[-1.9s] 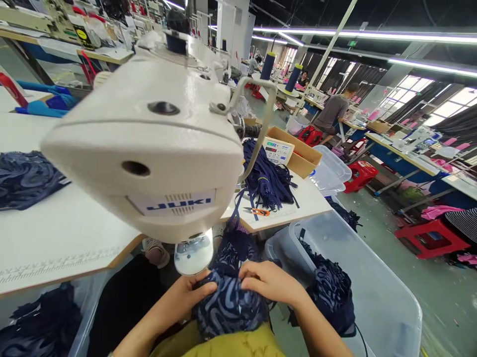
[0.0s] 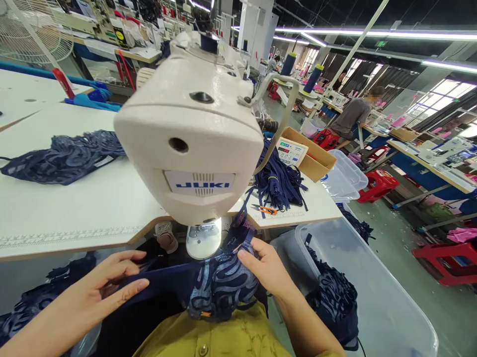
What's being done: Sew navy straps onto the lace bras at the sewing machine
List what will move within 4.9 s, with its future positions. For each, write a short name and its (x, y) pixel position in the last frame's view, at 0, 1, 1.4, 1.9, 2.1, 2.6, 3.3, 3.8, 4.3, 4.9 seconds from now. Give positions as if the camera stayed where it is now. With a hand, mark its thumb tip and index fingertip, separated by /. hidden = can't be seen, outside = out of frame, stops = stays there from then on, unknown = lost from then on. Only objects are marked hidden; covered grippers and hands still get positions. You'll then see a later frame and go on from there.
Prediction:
navy lace bra: (220, 281) (216, 286) (216, 285) (215, 286) (216, 285) (215, 286) (215, 285) (193, 297) (208, 276) (224, 301)
right hand: (239, 252)/(237, 258) (245, 250)/(242, 240) (246, 251)/(242, 244) (242, 251)/(237, 244) (242, 251)/(237, 243) (242, 251)/(237, 243) (240, 251)/(236, 245) (233, 262)/(228, 257) (249, 268)/(254, 279) (236, 286)/(243, 295)

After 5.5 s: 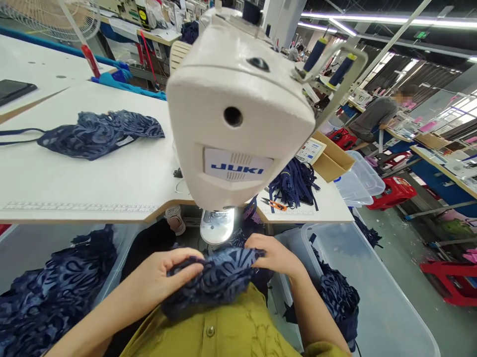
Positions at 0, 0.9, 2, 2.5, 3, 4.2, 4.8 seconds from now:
navy lace bra: (218, 277) (229, 280) (223, 284) (220, 289) (225, 281) (222, 265) (234, 255)
left hand: (202, 272)/(204, 269) (214, 270)/(222, 272) (221, 261)/(219, 258) (214, 266)/(220, 259) (208, 282)/(220, 266) (217, 255)/(229, 237) (221, 241)/(228, 223)
right hand: (242, 270)/(244, 262) (238, 261)/(226, 255) (233, 265)/(226, 262) (231, 259)/(227, 254) (234, 274)/(235, 275) (229, 217)/(231, 219) (230, 204)/(224, 206)

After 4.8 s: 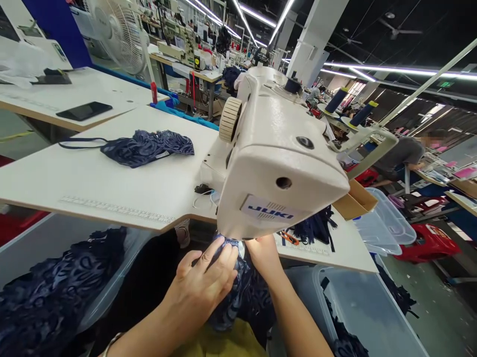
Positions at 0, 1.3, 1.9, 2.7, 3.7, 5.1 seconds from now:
navy lace bra: (242, 289) (245, 287) (244, 289) (240, 293) (238, 287) (245, 277)
left hand: (231, 269)/(241, 250) (236, 263)/(244, 245) (234, 261)/(242, 246) (236, 267)/(246, 249) (229, 276)/(243, 258) (247, 275)/(240, 248)
right hand: (245, 229)/(238, 230) (243, 225)/(234, 213) (240, 228)/(228, 221) (245, 265)/(242, 270) (246, 250)/(243, 245) (278, 256)/(285, 267)

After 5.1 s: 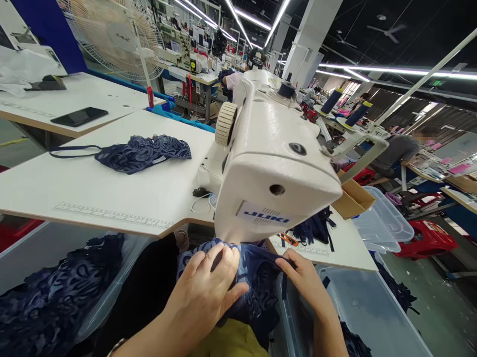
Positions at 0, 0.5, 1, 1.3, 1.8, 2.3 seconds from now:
navy lace bra: (244, 281) (249, 280) (238, 289) stops
left hand: (247, 280)/(239, 252) (243, 293)/(239, 259) (216, 276)/(239, 261) (214, 278)/(237, 265) (211, 273)/(236, 259) (211, 270)/(237, 256)
right hand: (277, 259)/(285, 269) (288, 257)/(289, 270) (247, 249)/(246, 236) (249, 254)/(241, 241) (245, 243)/(238, 254) (245, 242)/(240, 254)

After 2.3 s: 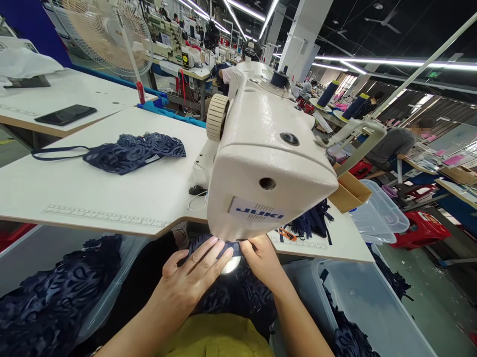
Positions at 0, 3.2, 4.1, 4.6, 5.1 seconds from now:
navy lace bra: (235, 283) (215, 305) (221, 307) (215, 302) (216, 304)
left hand: (208, 269)/(234, 253) (29, 317)/(11, 344) (163, 261)/(169, 265) (206, 298)/(216, 282) (198, 299)/(215, 279)
right hand: (243, 238)/(238, 251) (334, 244)/(330, 244) (249, 276)/(248, 273) (224, 281)/(221, 279) (227, 283)/(217, 271)

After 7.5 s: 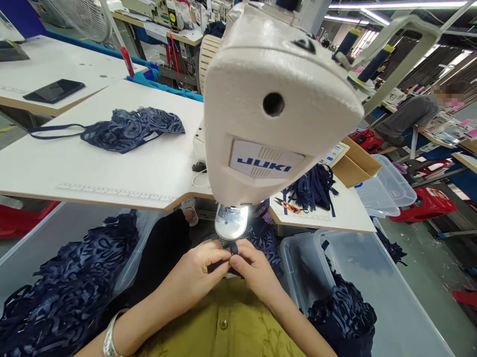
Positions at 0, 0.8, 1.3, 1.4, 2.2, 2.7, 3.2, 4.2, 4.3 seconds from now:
navy lace bra: (240, 258) (241, 260) (242, 257) (241, 257) (237, 261) (225, 236) (240, 249) (246, 249) (246, 248)
left hand: (231, 261)/(234, 267) (225, 270)/(235, 253) (230, 270)/(236, 256) (229, 269)/(236, 259) (226, 269)/(214, 273) (196, 205)/(193, 205) (230, 246)/(245, 234) (234, 237)/(243, 223) (235, 236)/(244, 223)
right hand: (232, 258)/(223, 260) (238, 263)/(243, 261) (242, 259)/(241, 272) (245, 259)/(239, 273) (259, 244)/(258, 240) (241, 222)/(245, 220) (240, 216)/(244, 205) (244, 200)/(239, 203) (243, 199)/(240, 203)

